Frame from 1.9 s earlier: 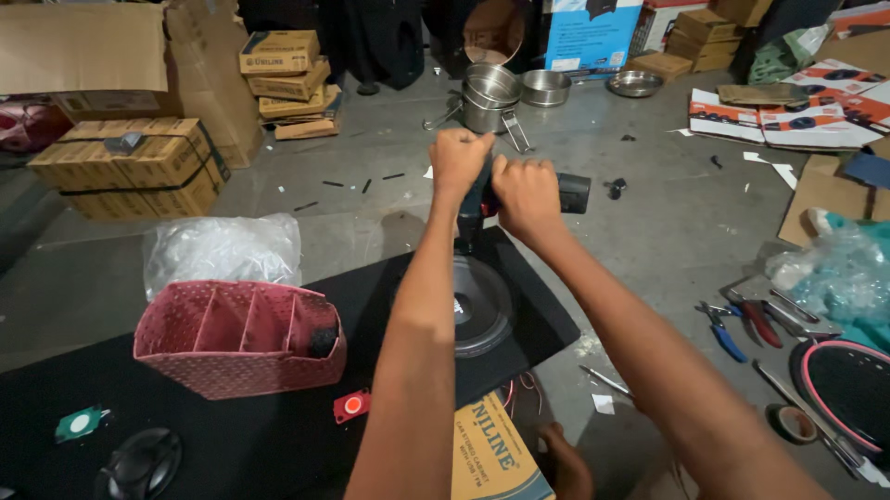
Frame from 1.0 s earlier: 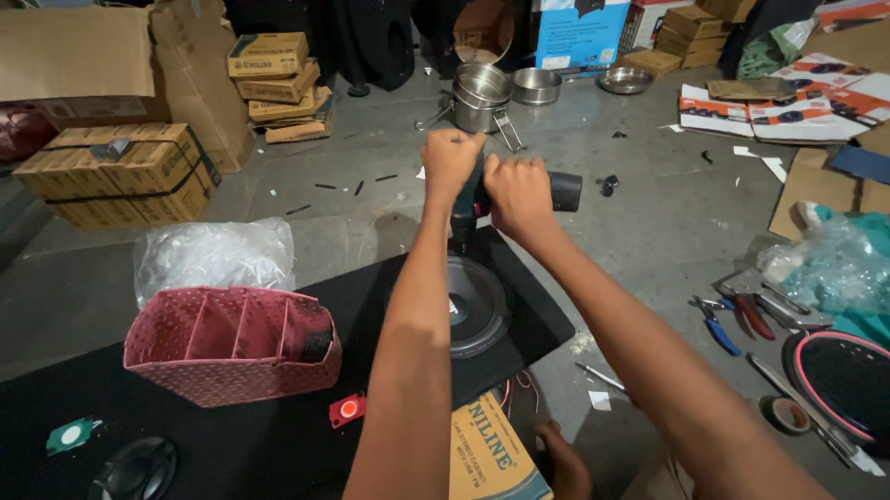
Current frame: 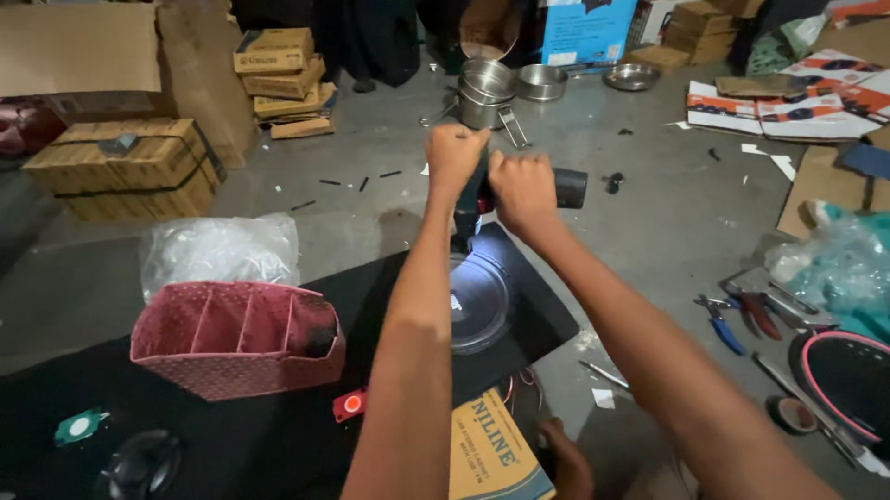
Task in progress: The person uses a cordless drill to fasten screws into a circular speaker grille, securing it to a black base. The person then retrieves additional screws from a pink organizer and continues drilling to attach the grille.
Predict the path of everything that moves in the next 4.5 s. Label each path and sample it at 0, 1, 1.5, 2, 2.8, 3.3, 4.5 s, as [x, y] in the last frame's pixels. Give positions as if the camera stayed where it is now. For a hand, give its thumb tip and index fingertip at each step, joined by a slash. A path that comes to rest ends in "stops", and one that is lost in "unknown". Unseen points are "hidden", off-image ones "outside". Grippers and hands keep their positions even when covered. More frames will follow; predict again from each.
right hand: [507, 184]/[503, 170] [489, 193]/[497, 171] [487, 196]/[499, 170] [501, 185]/[498, 167] [504, 194]/[499, 165] [498, 187]/[501, 166] [504, 181]/[498, 160]

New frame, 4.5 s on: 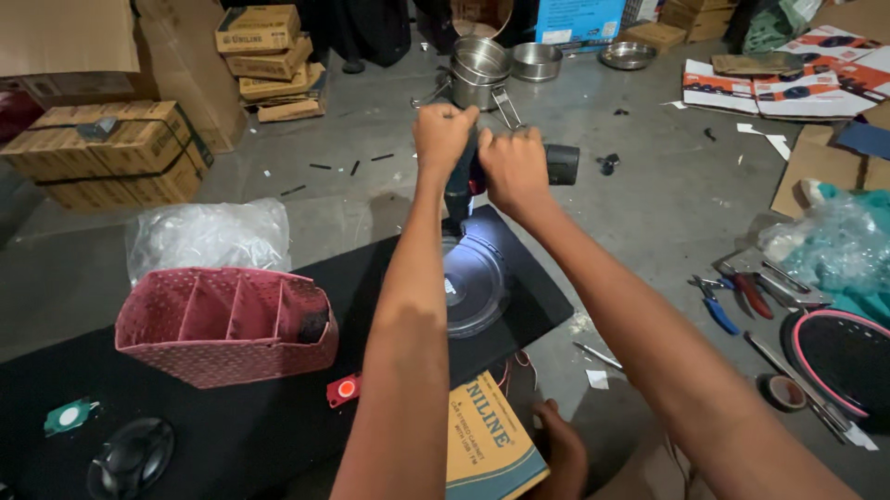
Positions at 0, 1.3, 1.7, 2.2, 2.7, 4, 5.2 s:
left hand: [473, 109]/[464, 119] [465, 112]/[453, 133] [443, 114]/[439, 136] [484, 111]/[474, 124] stops
right hand: [499, 168]/[493, 147] [490, 185]/[490, 153] [469, 187]/[476, 151] [502, 178]/[500, 152] [490, 182]/[499, 152] [500, 176]/[496, 155] [498, 176]/[501, 154]

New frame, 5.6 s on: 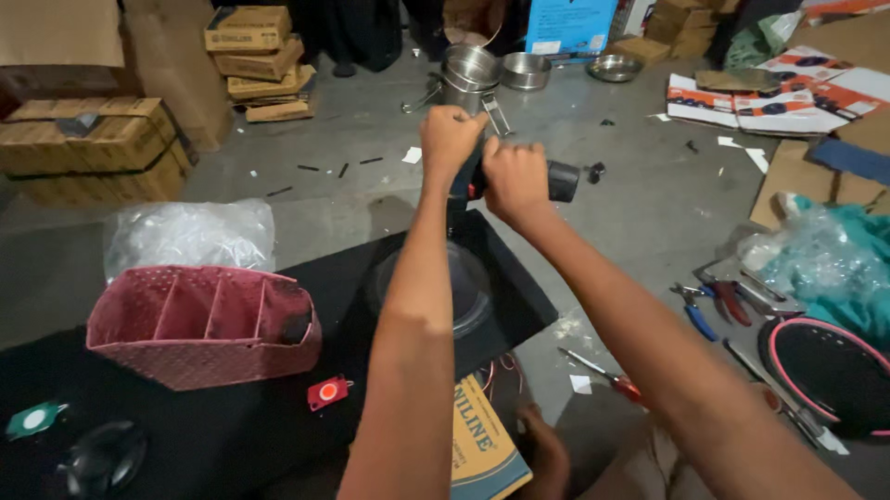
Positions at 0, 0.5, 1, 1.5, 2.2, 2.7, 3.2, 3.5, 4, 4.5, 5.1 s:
left hand: [485, 114]/[472, 126] [473, 114]/[462, 126] [495, 116]/[478, 125] [483, 111]/[469, 121] [469, 112]/[461, 121] [471, 111]/[460, 121] [472, 109]/[461, 121] [472, 109]/[464, 123] [468, 108]/[458, 118] [471, 110]/[462, 123] [474, 111]/[464, 122]

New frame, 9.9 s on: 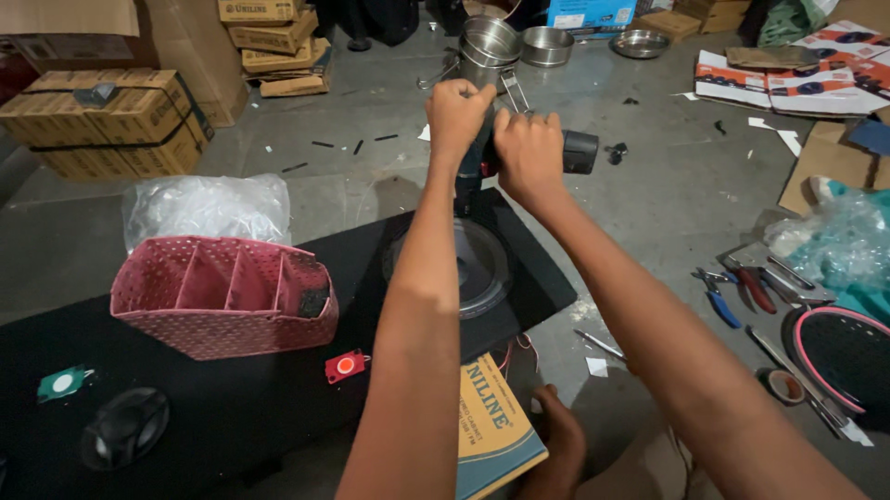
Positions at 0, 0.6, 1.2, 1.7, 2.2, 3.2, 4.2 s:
right hand: [512, 154]/[508, 131] [515, 156]/[508, 132] [497, 160]/[507, 129] [494, 158]/[505, 129] [506, 154]/[505, 129] [494, 157]/[504, 131] [515, 155]/[508, 127]

